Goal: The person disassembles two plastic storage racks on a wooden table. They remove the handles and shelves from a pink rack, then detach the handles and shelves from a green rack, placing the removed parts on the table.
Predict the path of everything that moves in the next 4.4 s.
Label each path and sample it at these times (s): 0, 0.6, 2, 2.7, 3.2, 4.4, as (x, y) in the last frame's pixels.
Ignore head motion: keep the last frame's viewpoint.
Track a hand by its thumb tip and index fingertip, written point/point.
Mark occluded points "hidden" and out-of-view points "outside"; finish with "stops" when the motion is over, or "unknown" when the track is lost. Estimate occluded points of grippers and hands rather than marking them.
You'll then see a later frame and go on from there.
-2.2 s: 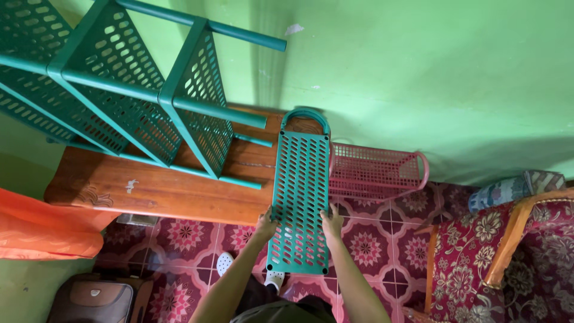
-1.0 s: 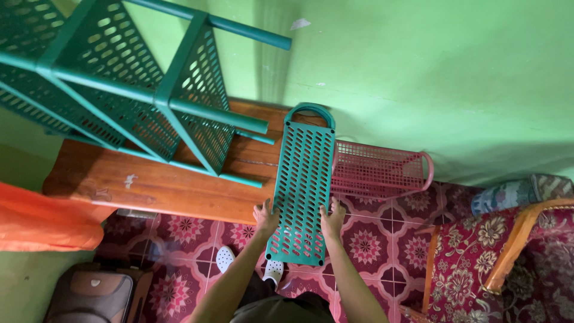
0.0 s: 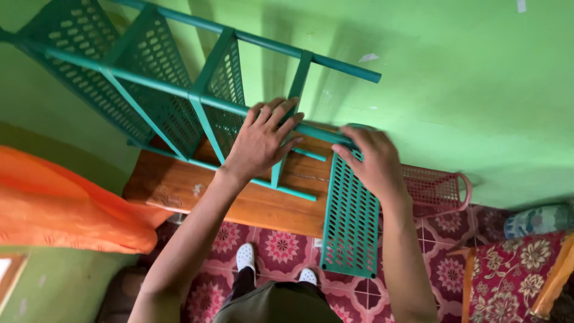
green plastic storage rack: (175, 99) (178, 72) (191, 86) stops
short green plastic tube: (325, 135) (314, 127) (334, 164) (324, 162) (324, 169) (336, 156)
left hand: (299, 141)/(300, 116) (289, 128)/(284, 113) (307, 189)/(312, 162) (321, 179)/(320, 180) (321, 180)/(314, 184) (302, 157)/(302, 158)
right hand: (333, 147)/(346, 130) (309, 135)/(330, 128) (331, 173)/(327, 184) (322, 175)/(326, 167) (334, 184)/(334, 182) (319, 165)/(319, 167)

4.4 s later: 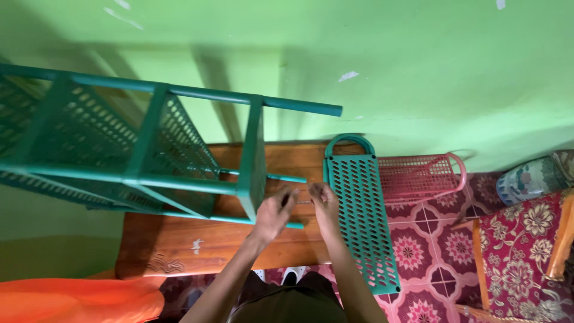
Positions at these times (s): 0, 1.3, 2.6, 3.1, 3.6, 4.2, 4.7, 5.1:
green plastic storage rack: (126, 148) (123, 131) (132, 144) stops
short green plastic tube: (303, 106) (307, 91) (316, 149) (337, 203) (317, 188) (330, 186) (330, 171) (330, 171)
left hand: (294, 194)/(294, 193) (265, 108)/(260, 81) (306, 150)/(304, 137) (346, 181)/(344, 163) (314, 189)/(315, 193) (325, 193)/(319, 184) (323, 202)/(318, 180) (320, 202)/(319, 184)
right hand: (311, 188)/(311, 190) (274, 99)/(287, 95) (308, 155)/(321, 143) (342, 214)/(332, 211) (329, 212)/(330, 207) (340, 223)/(335, 222) (338, 224)/(342, 214) (330, 225)/(334, 213)

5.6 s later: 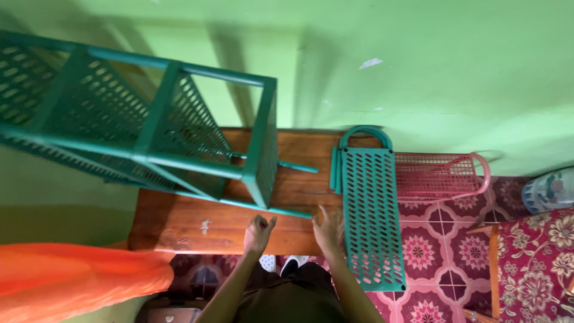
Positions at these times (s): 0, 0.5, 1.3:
green plastic storage rack: (126, 126) (132, 118) (139, 121)
left hand: (277, 220)/(265, 222) (274, 202)/(267, 203) (233, 213)/(214, 213)
right hand: (312, 217)/(321, 203) (289, 226)/(292, 208) (259, 235)/(278, 209)

